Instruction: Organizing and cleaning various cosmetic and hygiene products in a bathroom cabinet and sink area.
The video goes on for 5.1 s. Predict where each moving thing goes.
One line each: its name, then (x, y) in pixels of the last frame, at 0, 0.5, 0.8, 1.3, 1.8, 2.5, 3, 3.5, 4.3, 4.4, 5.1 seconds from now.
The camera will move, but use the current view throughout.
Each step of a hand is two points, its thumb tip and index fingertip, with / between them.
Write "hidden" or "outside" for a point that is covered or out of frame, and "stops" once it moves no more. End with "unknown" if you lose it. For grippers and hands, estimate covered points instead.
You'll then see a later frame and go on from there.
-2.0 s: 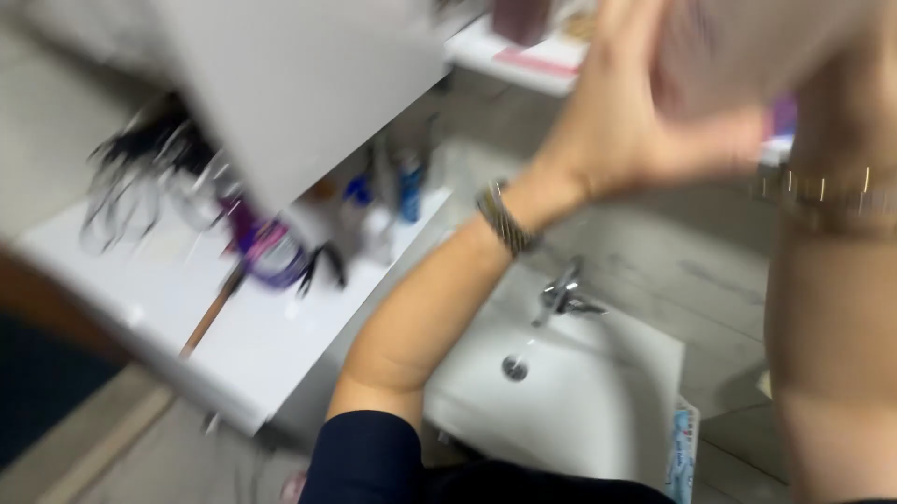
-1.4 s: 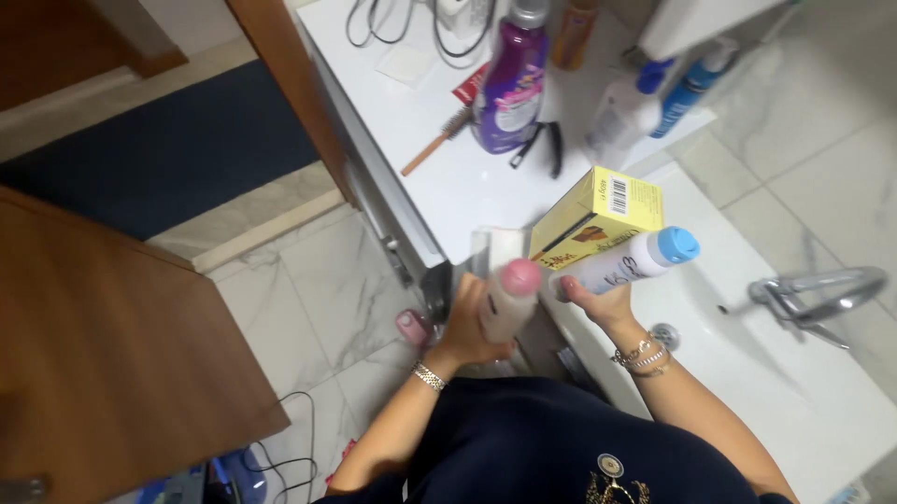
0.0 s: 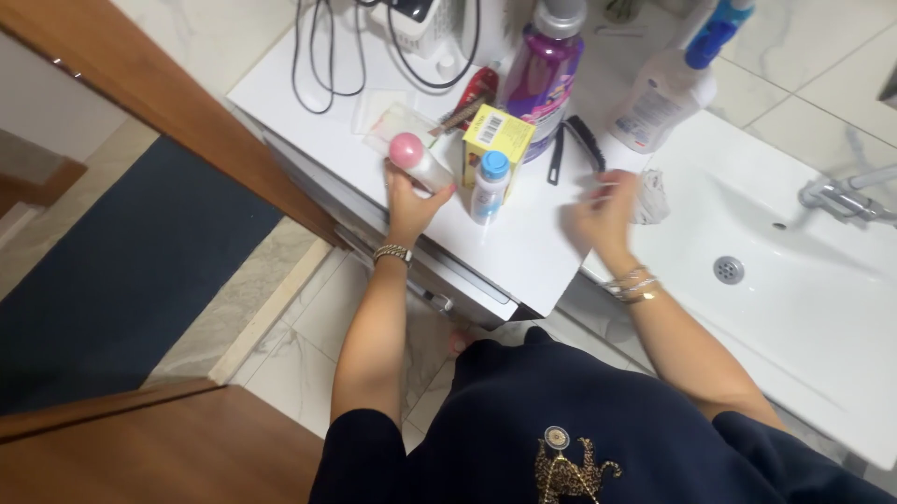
pale bottle with pink cap: (419, 162) (420, 140) stops
white spray can with blue cap: (489, 186) (489, 186) (489, 186) (489, 186) (489, 186) (471, 156) (484, 134) stops
white cleaning cloth: (650, 197) (621, 202) (642, 235) (465, 258) (522, 190) (547, 210) (559, 280) (613, 220) (619, 156) (616, 240) (673, 190)
black angled cleaning brush: (575, 146) (575, 146) (575, 146) (575, 146) (575, 146) (575, 146) (601, 114) (610, 119) (539, 227) (536, 219) (575, 216)
left hand: (453, 189)/(416, 148) (424, 231)/(384, 200) (517, 280)/(487, 240) (475, 275)/(439, 243) (498, 211)/(443, 172) (494, 186)/(444, 153) (577, 142)/(574, 134) (581, 146)/(558, 151) (512, 248)/(501, 262) (507, 246)/(497, 261) (529, 247)/(519, 263)
right hand: (579, 208)/(603, 174) (619, 216)/(637, 210) (664, 235)/(666, 212) (498, 275)/(484, 250) (528, 213)/(524, 190) (547, 239)/(541, 214) (537, 248)/(548, 221) (618, 181)/(624, 161) (605, 174)/(631, 157) (631, 203)/(644, 192) (632, 221)/(645, 195)

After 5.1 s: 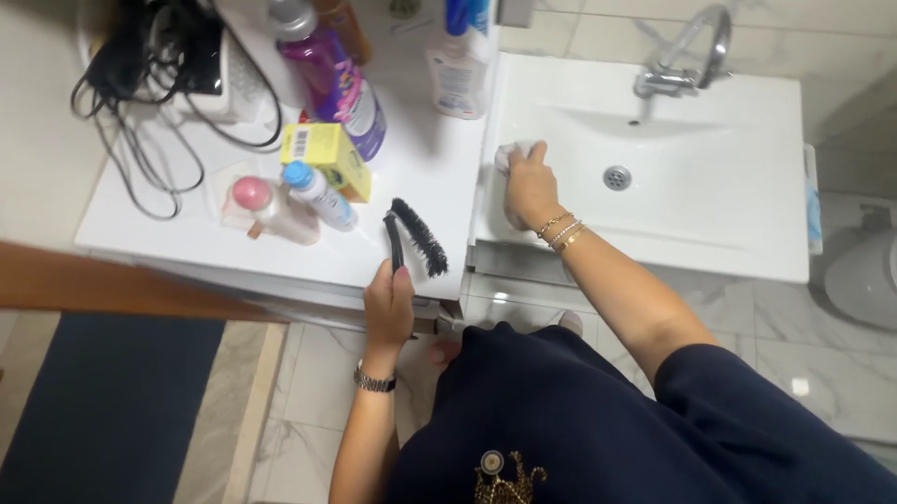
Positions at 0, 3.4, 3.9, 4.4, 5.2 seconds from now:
white cleaning cloth: (512, 157) hidden hidden hidden (453, 272)

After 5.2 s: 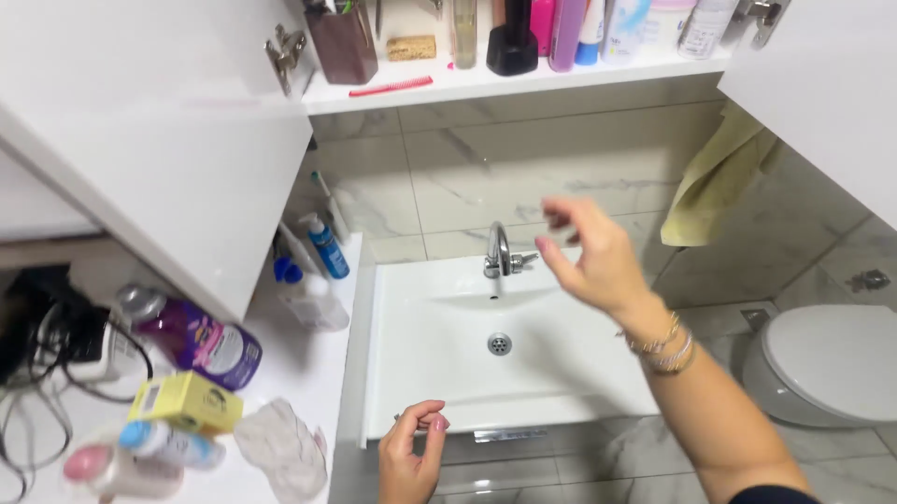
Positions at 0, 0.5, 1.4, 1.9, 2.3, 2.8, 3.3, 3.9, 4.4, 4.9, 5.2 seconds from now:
white cleaning cloth: (283, 448) (283, 448) (283, 448) (268, 438) (289, 434) (304, 419) stops
small bottle with orange cap: hidden hidden (352, 352) (311, 364) (323, 333) stops
clear bottle with white cap: (464, 34) (464, 34) (464, 34) (464, 34) (464, 34) (418, 36) (322, 348) (311, 339) stops
black trimmer in stand: (513, 39) (513, 39) (513, 39) (513, 39) (513, 39) (513, 39) (513, 39) (513, 39) outside outside outside
lilac bottle with magenta cap: (566, 35) (566, 35) (566, 35) (566, 35) (566, 35) (566, 35) (566, 35) (566, 35) (566, 35) outside outside
left hand: (437, 417)/(437, 402) (426, 356)/(425, 347) (421, 380)/(416, 372) (332, 453)/(293, 435) (339, 445)/(311, 419) (390, 381)/(366, 366) (355, 423)/(327, 415) (408, 308)/(396, 293) (521, 25)/outside (534, 50)/(497, 20) (532, 48)/(503, 11)

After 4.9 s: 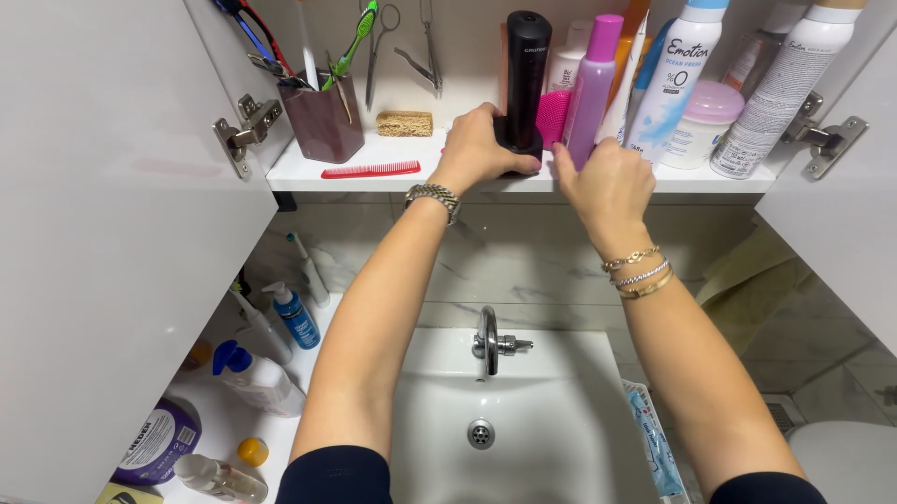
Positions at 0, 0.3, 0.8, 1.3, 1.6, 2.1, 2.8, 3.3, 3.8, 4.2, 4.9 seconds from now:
black trimmer in stand: (523, 87) (501, 107) (328, 430) outside (157, 482) (188, 475) (186, 433) stops
lilac bottle with magenta cap: (590, 91) (594, 89) (398, 361) (282, 415) (274, 412) (277, 398) stops
white Emotion spray can with blue cap: (674, 84) (674, 84) hidden hidden hidden hidden (668, 87) (408, 394) outside (191, 474) (214, 463)
white toothpaste tube with blue cap: (622, 84) (622, 84) hidden hidden hidden hidden (611, 134) (390, 461) outside outside hidden
left hand: (535, 168)/(497, 120) (523, 187)/(495, 131) (386, 472)/(349, 428) outside (231, 486)/(182, 478) (239, 472)/(205, 457) (319, 472)/(303, 461) (405, 481)/(355, 441) outside outside (411, 381)/(399, 364)
right hand: (561, 146)/(596, 159) (568, 140)/(606, 148) (389, 391)/(397, 374) (288, 445)/(309, 425) (299, 445)/(315, 420) (514, 297)/(521, 287) (630, 103)/(716, 58) (371, 440)/(373, 388) outside outside/(166, 458) (515, 290)/(521, 264)

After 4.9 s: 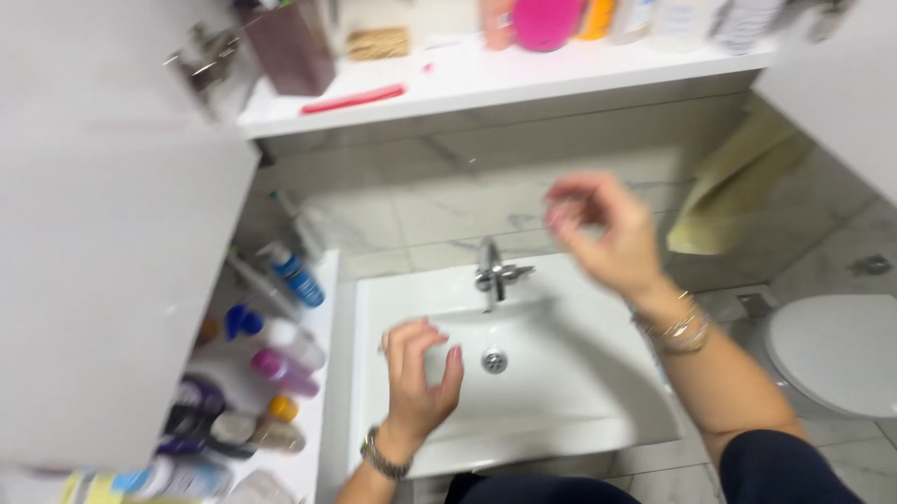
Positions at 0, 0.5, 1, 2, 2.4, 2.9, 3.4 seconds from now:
peach cosmetic tube: (496, 22) outside outside (489, 321) outside outside outside
round pink facial brush: (545, 22) (549, 20) (539, 24) (532, 357) outside outside outside
orange spray bottle: (596, 18) outside outside (517, 220) (364, 440) (327, 459) (338, 446)
clear container with dark blue cap: (634, 20) (636, 10) (638, 3) (562, 267) (396, 441) (354, 481) outside
left hand: (451, 344)/(436, 330) (576, 50)/outside (559, 58)/(527, 10) (554, 380)/(524, 350) outside outside outside
right hand: (548, 222)/(550, 191) outside outside (494, 219)/(495, 166) (371, 456)/(356, 415) (325, 489)/(317, 444) outside

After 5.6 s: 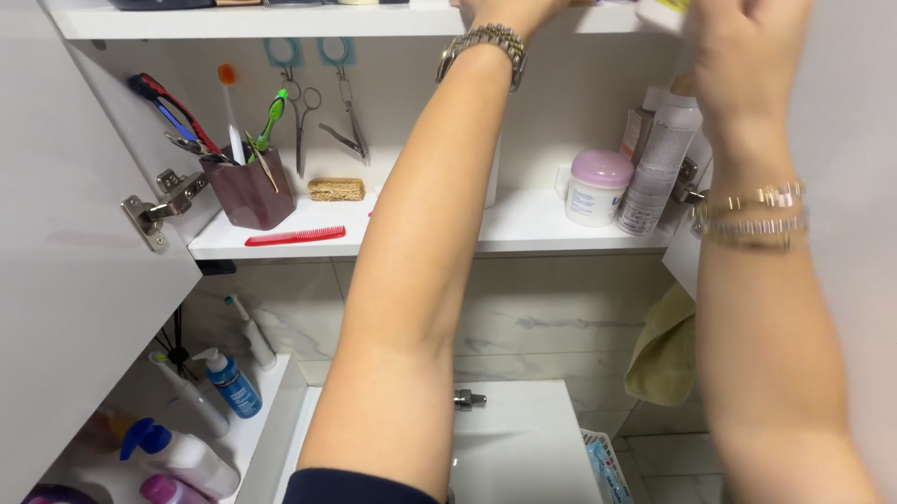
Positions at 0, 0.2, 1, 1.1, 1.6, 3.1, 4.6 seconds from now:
white bottle with yellow label: (664, 14) (698, 87) outside outside outside outside outside
wooden nail brush: (336, 189) (336, 189) hidden hidden hidden hidden (381, 249)
right hand: outside/(698, 16) (669, 141)/(681, 106) outside/(349, 496) outside outside outside (422, 242)/(417, 239)

